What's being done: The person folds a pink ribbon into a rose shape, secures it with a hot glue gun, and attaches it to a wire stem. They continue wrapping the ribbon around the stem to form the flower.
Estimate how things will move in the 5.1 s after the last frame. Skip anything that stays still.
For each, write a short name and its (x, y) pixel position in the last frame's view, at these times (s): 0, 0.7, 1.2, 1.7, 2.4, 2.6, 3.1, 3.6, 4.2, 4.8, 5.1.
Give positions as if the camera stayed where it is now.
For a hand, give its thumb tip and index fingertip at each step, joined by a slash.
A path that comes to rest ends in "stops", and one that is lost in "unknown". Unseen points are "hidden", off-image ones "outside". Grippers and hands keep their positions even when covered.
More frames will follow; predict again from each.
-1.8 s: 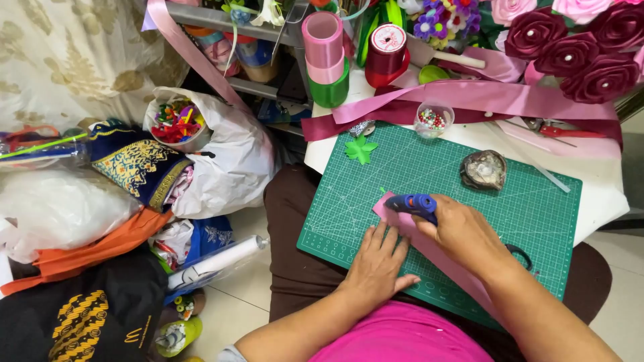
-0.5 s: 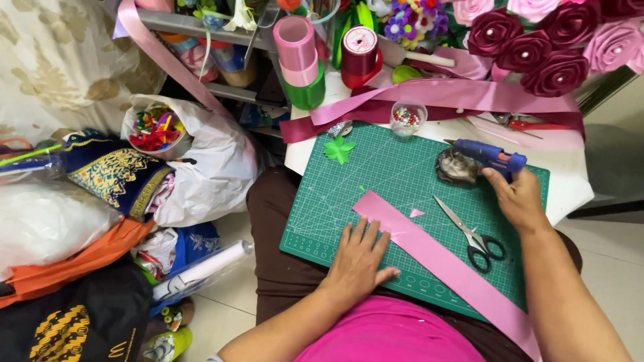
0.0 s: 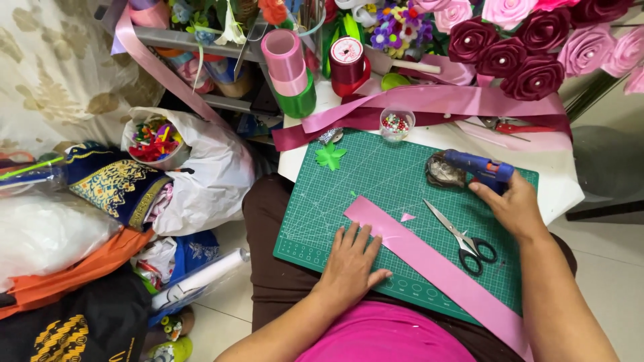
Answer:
long pink satin ribbon strip: (445, 276) (460, 280) (451, 278) (451, 277) (452, 277) (452, 277) (451, 277) (466, 286) (455, 284) (451, 283) (446, 286)
maroon ribbon rosebud on wire stem: hidden hidden hidden hidden hidden hidden hidden hidden hidden (530, 151) (582, 212)
left hand: (391, 272)/(378, 236) (386, 271)/(378, 235) (385, 263)/(371, 224) (380, 263)/(368, 228) (379, 257)/(358, 217) (379, 255)/(358, 216) (376, 247)/(357, 209) (377, 248)/(357, 211) (375, 247)/(358, 209) (347, 213)/(354, 210) (348, 206)/(350, 207)
right hand: (474, 185)/(489, 165) (389, 229)/(395, 217) (379, 228)/(374, 219) (376, 227)/(371, 221) (376, 227)/(370, 220) (376, 227)/(370, 220) (373, 229)/(370, 221) (381, 234)/(378, 225) (524, 146)/(525, 132) (585, 184)/(578, 170) outside

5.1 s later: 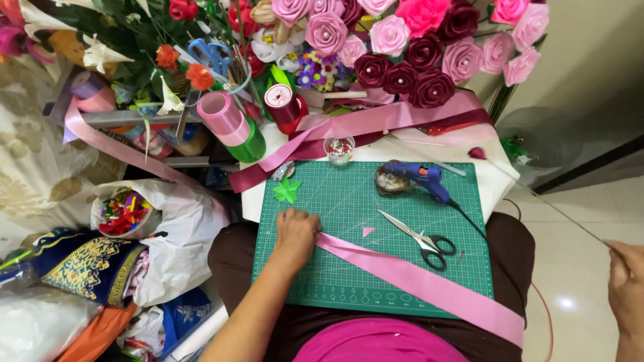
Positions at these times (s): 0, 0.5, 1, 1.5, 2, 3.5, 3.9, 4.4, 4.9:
long pink satin ribbon strip: (421, 284) (419, 284) (411, 278) (357, 245) (95, 271) (242, 304) (253, 316) (258, 330) (260, 329)
maroon ribbon rosebud on wire stem: (523, 186) (478, 168) (428, 172) (316, 183) (301, 194) (351, 253) (394, 291) (385, 286) (388, 284)
left hand: (314, 229)/(316, 229) (308, 249)/(307, 248) (300, 232)/(295, 223) (255, 200)/(245, 188) outside (355, 267)/(330, 254) (388, 304)/(382, 279) (375, 301)/(349, 241) (380, 302)/(360, 248)
right hand: (610, 248)/(603, 241) (547, 221)/(542, 215) (502, 243)/(500, 231) (421, 292)/(417, 277) (399, 291)/(396, 279) (384, 304)/(384, 281) (417, 310)/(385, 232) (396, 280)/(394, 280) (398, 272)/(387, 272)

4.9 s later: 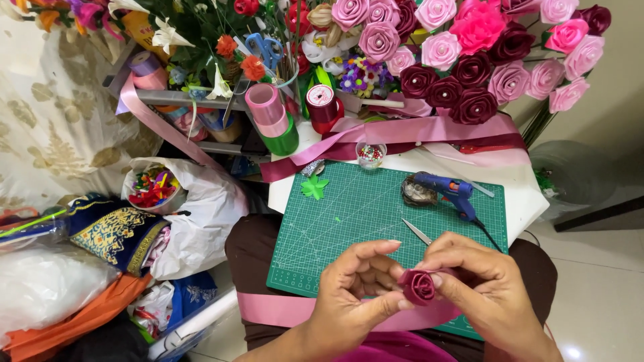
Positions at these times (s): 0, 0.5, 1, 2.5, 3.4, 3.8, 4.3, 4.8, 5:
long pink satin ribbon strip: (292, 310) (289, 315) (287, 314) (378, 315) (380, 314) stops
maroon ribbon rosebud on wire stem: (419, 287) (415, 291) (410, 282) (397, 222) (402, 223) (405, 224) (403, 225) (398, 223) (396, 219)
left hand: (409, 302)/(395, 248) (406, 300)/(403, 258) (397, 297)/(389, 251) (377, 243)/(395, 241) (397, 255)/(399, 246) (390, 249)/(402, 252) (389, 253)/(397, 257) stops
right hand: (429, 276)/(418, 275) (430, 279)/(417, 280) (424, 267)/(418, 264) (409, 249)/(406, 245) (402, 247)/(399, 236) (414, 250)/(399, 242) (413, 257)/(397, 245) (406, 255)/(400, 247) (402, 251)/(402, 253)

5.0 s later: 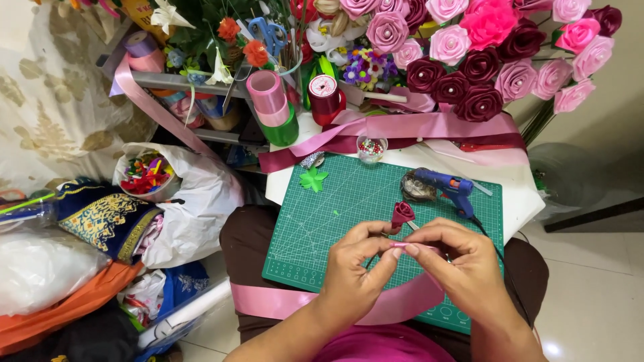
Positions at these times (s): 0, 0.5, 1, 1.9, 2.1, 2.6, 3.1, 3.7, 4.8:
long pink satin ribbon strip: (384, 308) (383, 307) (381, 308) (379, 309) (379, 309) (381, 308) (376, 308) (368, 287) (353, 272)
maroon ribbon rosebud on wire stem: (401, 214) (399, 214) (396, 219) (396, 213) (395, 212) (395, 212) (395, 209) (383, 196) (361, 185)
left hand: (398, 249)/(403, 245) (389, 240)/(387, 236) (400, 249)/(395, 231) (399, 242)/(398, 240) (398, 242)/(398, 241) (397, 240)/(398, 243) (391, 233)/(395, 232) (395, 228)/(398, 225) (380, 215)/(378, 219)
right hand: (406, 247)/(406, 249) (414, 237)/(413, 242) (412, 237)/(410, 240) (403, 238)/(404, 238) (402, 238)/(404, 238) (402, 240)/(404, 238) (399, 229)/(399, 233) (400, 222)/(398, 222) (470, 213)/(489, 204)

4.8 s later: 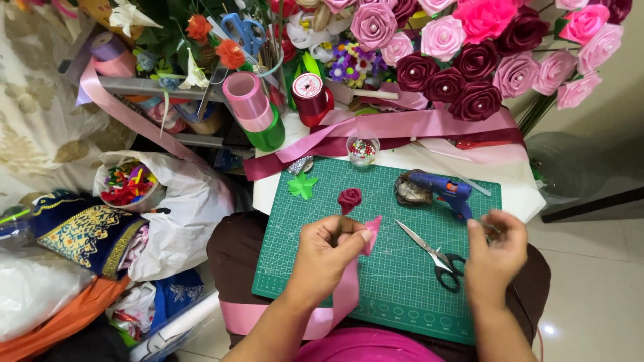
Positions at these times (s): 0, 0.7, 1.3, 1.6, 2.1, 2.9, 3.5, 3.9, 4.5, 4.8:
blue hot glue gun: (446, 188) (487, 213) (472, 259) (471, 263) (471, 267) (470, 272) (470, 274) (472, 286) (459, 289) (456, 287)
long pink satin ribbon strip: (344, 299) (295, 256) (289, 271) (290, 272) (291, 273) (293, 272) (291, 273) stops
maroon ribbon rosebud on wire stem: (349, 200) (367, 220) (387, 237) (388, 239) (390, 238) (392, 241) (382, 235) (363, 219) (361, 218) (364, 222)
left hand: (371, 233)/(369, 238) (368, 234)/(356, 250) (370, 240)/(372, 240) (370, 240)/(372, 243) (370, 240)/(374, 242) (371, 242)/(377, 241) (374, 246)/(370, 250) (379, 248)/(352, 269) (379, 247)/(364, 263) (379, 248)/(351, 271)
right hand: (468, 221)/(488, 211) (475, 225)/(467, 223) (465, 278)/(460, 276) (464, 283)/(461, 284) (463, 285)/(472, 266) (462, 292)/(473, 267) (461, 292)/(471, 269) (462, 300)/(472, 276) (448, 302)/(459, 278) (444, 299)/(458, 277)

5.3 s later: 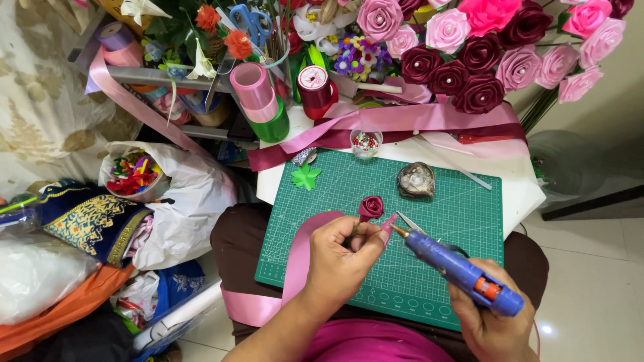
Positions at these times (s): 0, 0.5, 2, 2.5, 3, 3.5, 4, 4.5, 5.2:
blue hot glue gun: (463, 274) (474, 271) (462, 188) stops
long pink satin ribbon strip: (297, 261) (299, 259) (311, 275) (310, 275) (431, 246) (416, 289) (402, 313) (406, 319) (405, 321)
maroon ribbon rosebud on wire stem: (370, 208) (369, 205) (381, 199) (381, 199) (407, 217) (411, 235) (435, 263) (455, 286) (457, 290)
left hand: (385, 233)/(364, 252) (384, 232)/(371, 247) (405, 227)/(399, 233) (406, 227)/(404, 224) (396, 237)/(399, 241) (398, 252)/(401, 252) (415, 273)/(412, 228) (431, 292)/(435, 250) (430, 291)/(435, 277)
right hand: (452, 286)/(465, 264) (462, 282)/(473, 262) (428, 246)/(415, 218) (414, 224)/(416, 218) (565, 194)/(567, 193) (555, 213)/(555, 210) (472, 240)/(469, 238) (457, 271)/(450, 268) (461, 286)/(449, 283)

